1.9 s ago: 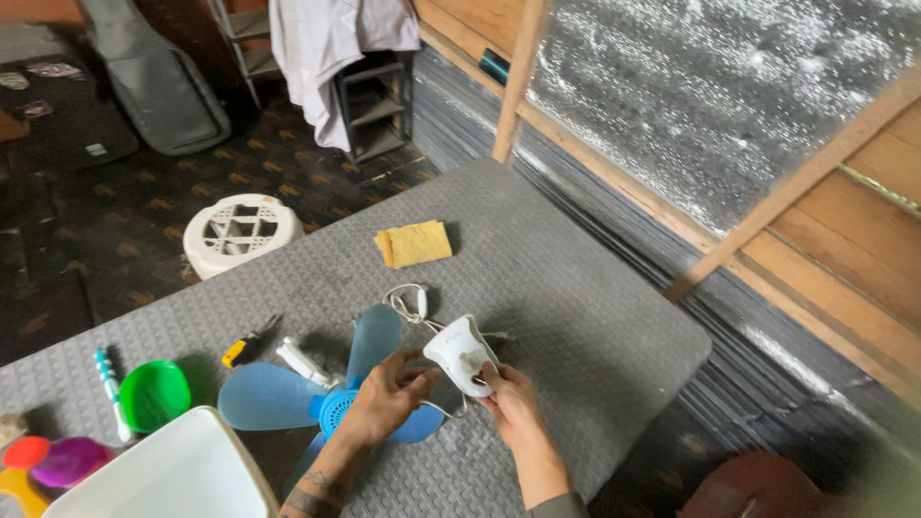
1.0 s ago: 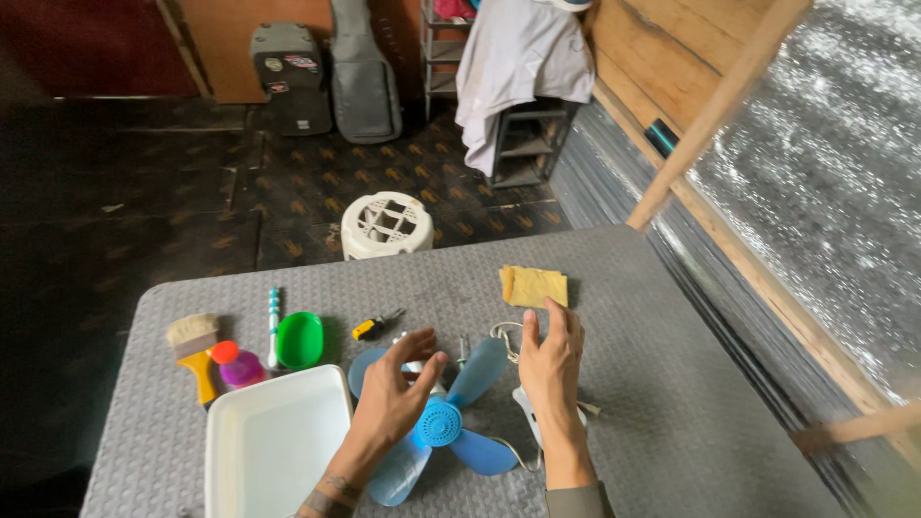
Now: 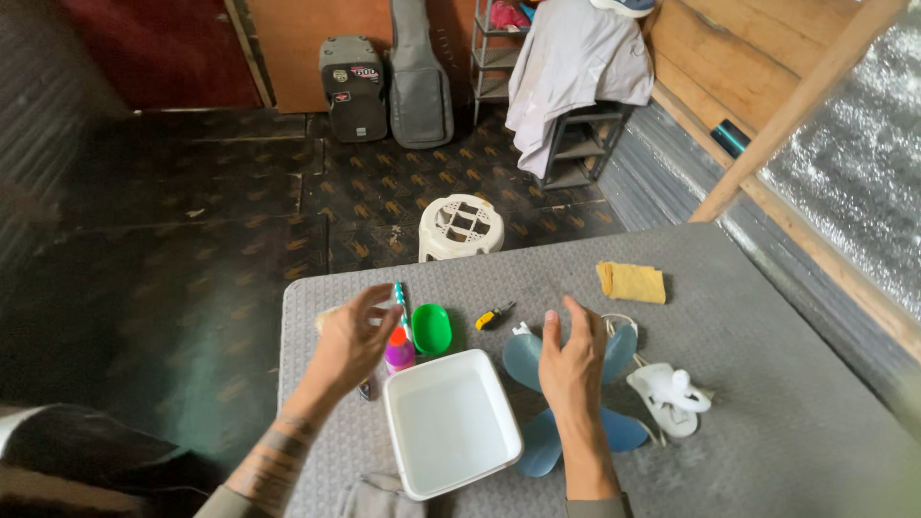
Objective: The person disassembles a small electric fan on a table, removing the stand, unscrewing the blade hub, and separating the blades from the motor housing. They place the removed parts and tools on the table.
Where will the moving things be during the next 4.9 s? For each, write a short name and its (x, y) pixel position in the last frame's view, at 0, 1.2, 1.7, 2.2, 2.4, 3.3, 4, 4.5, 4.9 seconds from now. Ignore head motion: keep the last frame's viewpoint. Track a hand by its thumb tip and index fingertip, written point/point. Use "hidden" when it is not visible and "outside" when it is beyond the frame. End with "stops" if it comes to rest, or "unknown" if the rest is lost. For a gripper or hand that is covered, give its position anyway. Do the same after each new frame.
left hand: (401, 308)/(392, 286) (418, 294)/(415, 273) (461, 256)/(461, 240) (470, 243)/(477, 228) (489, 256)/(497, 241) (557, 304)/(563, 273) (535, 275)/(550, 253) (512, 277)/(539, 253) (525, 285)/(555, 257)
right hand: (551, 315)/(567, 299) (663, 383)/(690, 374) (654, 379)/(684, 376) (636, 384)/(671, 391) (635, 383)/(674, 390) (655, 396)/(701, 401) (630, 391)/(679, 405) (573, 432)/(617, 465) (572, 433)/(616, 463)

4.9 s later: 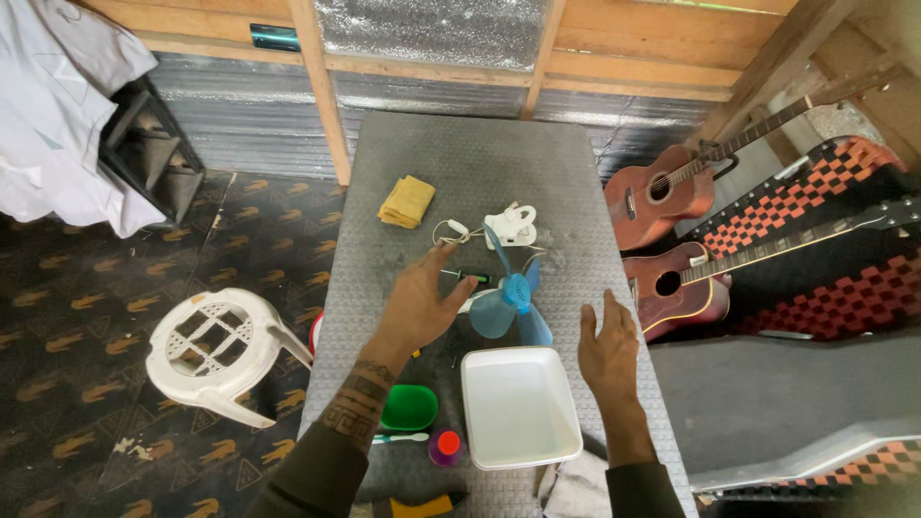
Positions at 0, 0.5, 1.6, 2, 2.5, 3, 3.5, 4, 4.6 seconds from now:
left hand: (473, 281)/(453, 240) (472, 278)/(455, 243) (409, 304)/(420, 283) (421, 296)/(426, 279) (431, 297)/(434, 289) (420, 265)/(429, 256) (403, 235)/(412, 230) (442, 239)/(451, 234) (513, 254)/(519, 251)
right hand: (585, 309)/(608, 290) (579, 308)/(604, 292) (522, 393)/(555, 382) (537, 379)/(568, 367) (543, 377)/(575, 366) (513, 357)/(551, 355) (478, 344)/(514, 347) (504, 343)/(537, 350) (566, 354)/(597, 362)

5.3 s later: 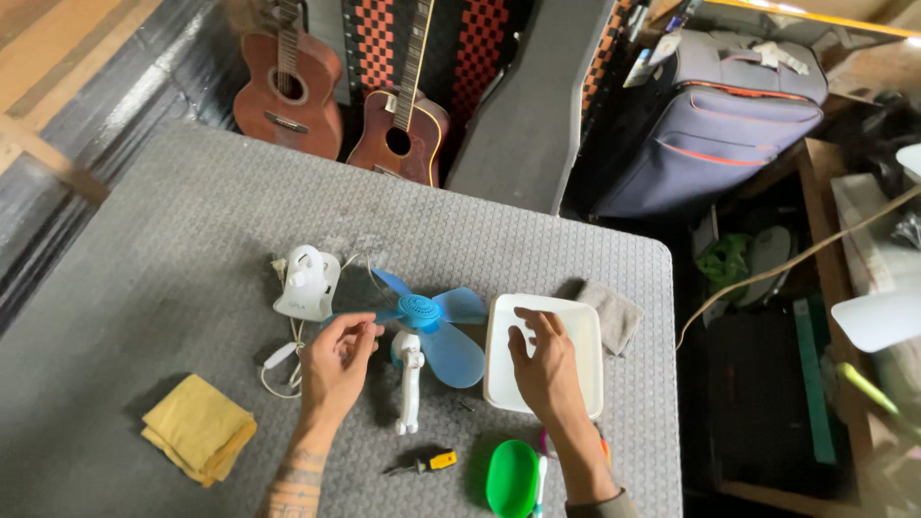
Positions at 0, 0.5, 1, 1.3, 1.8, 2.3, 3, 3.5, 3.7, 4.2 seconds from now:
small fan with blue blades: (417, 319) (417, 319) (408, 317) (403, 301) (348, 279) (337, 297) (338, 289) (345, 274) (333, 266) (336, 268)
stubby yellow and black screwdriver: (433, 462) (433, 462) (433, 462) (423, 458) (443, 473) (454, 439) (442, 408) (447, 404) (471, 397) (485, 397)
left hand: (370, 330)/(370, 321) (363, 370)/(355, 354) (418, 338)/(403, 326) (409, 320)/(402, 326) (337, 282)/(377, 293) (329, 310)/(372, 309) (326, 299)/(354, 294) (334, 328)/(361, 296) (327, 321)/(348, 286) (335, 337)/(353, 288)
right hand: (513, 329)/(516, 310) (444, 391)/(450, 367) (425, 487)/(431, 442) (414, 484)/(419, 436) (430, 476)/(449, 462) (429, 442)/(445, 423) (397, 416)/(399, 399) (413, 408)/(408, 383) (491, 385)/(460, 361) (466, 406)/(491, 383)

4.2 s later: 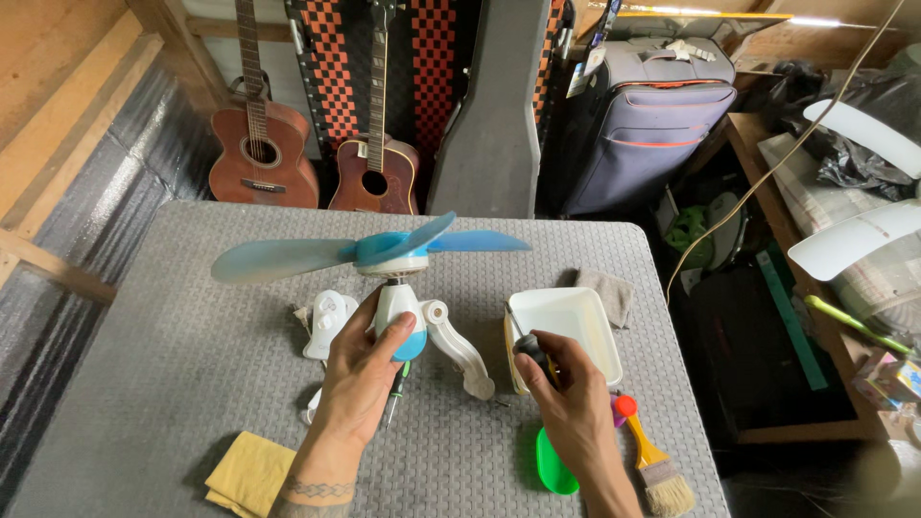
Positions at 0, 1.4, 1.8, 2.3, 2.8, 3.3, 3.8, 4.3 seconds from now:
small fan with blue blades: (393, 265) (395, 262) (403, 256) (390, 249) (378, 253) (368, 249) (375, 249) (379, 246)
stubby yellow and black screwdriver: (531, 351) (501, 341) (493, 344) (494, 339) (476, 326) (479, 316) (484, 317) (495, 313)
left hand: (406, 319)/(403, 284) (419, 321)/(405, 276) (427, 319)/(407, 275) (417, 311)/(391, 265) (409, 314)/(379, 268) (395, 309)/(390, 295) (411, 304)/(386, 261) (417, 306)/(397, 264)
right hand: (521, 356)/(533, 337) (478, 337)/(488, 333) (467, 344)/(481, 319) (467, 324)/(492, 285) (455, 329)/(476, 292) (472, 314)/(502, 275) (463, 323)/(515, 269) (479, 314)/(514, 270)

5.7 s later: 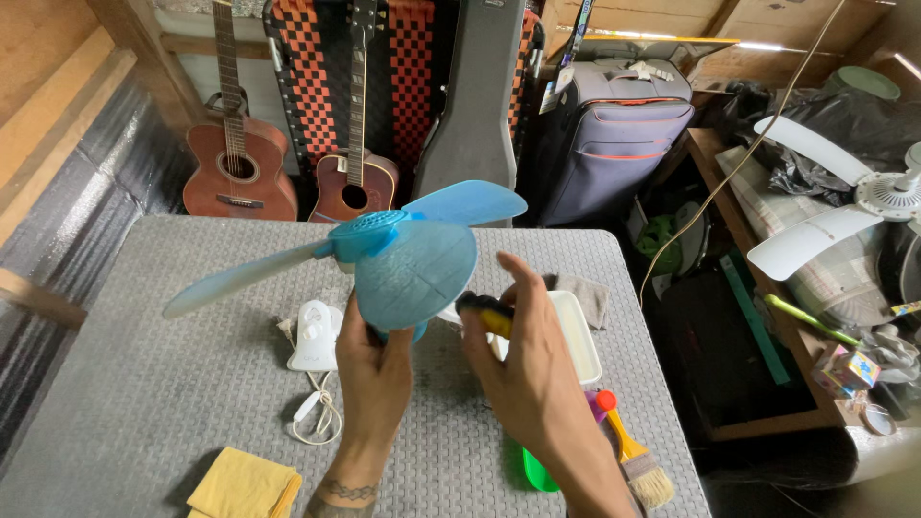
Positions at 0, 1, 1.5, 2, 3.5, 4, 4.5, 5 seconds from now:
small fan with blue blades: (373, 248) (485, 353) (495, 359) (503, 355) (505, 361) (471, 340) (338, 276) (358, 284)
stubby yellow and black screwdriver: (486, 312) (479, 341) (486, 352) (492, 350) (489, 324) (525, 337) (491, 315) (470, 324)
left hand: (410, 309)/(395, 273) (457, 352)/(480, 315) (478, 380)/(485, 323) (468, 362)/(491, 317) (460, 366)/(490, 332) (434, 348)/(423, 301) (376, 307)/(356, 274) (398, 319)/(389, 291)
right hand: (463, 321)/(502, 257) (492, 330)/(473, 311) (477, 352)/(469, 325) (507, 323)/(489, 314) (510, 324)/(482, 294) (520, 309)/(495, 315) (470, 328)/(489, 295) (447, 334)/(474, 302)

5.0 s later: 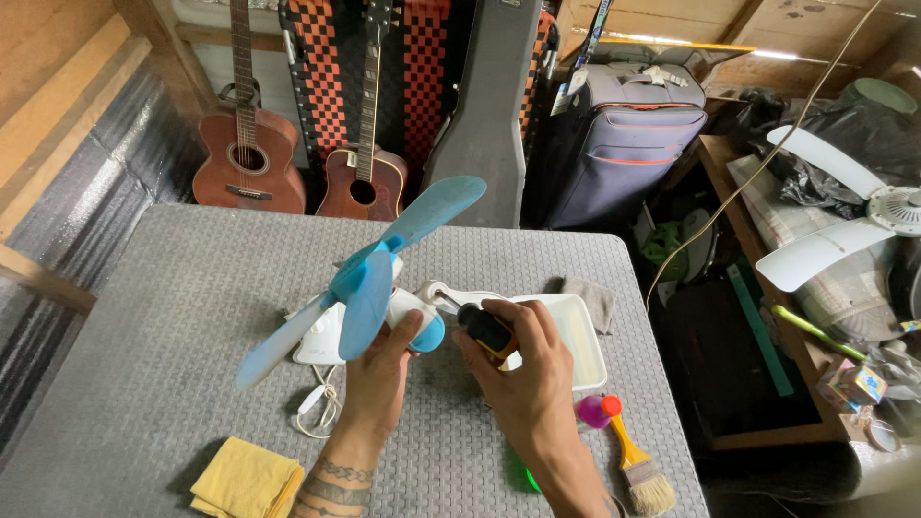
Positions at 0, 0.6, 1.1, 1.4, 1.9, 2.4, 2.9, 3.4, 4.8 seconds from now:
stubby yellow and black screwdriver: (484, 327) (479, 325) (486, 313) (480, 303) (489, 314) (492, 316) (492, 311) (487, 311) (474, 320)
left hand: (411, 319)/(401, 290) (405, 318)/(397, 292) (372, 309)/(392, 288) (382, 315)/(398, 286) (367, 308)/(405, 290) (379, 318)/(399, 296) (391, 315)/(404, 290) (385, 310)/(393, 281) (408, 309)/(398, 270)
right hand: (461, 336)/(489, 305) (457, 338)/(482, 303) (464, 320)/(490, 293) (476, 308)/(491, 287) (474, 323)/(515, 260) (472, 319)/(512, 268) (471, 315)/(533, 262) (476, 308)/(516, 258) (457, 330)/(498, 261)

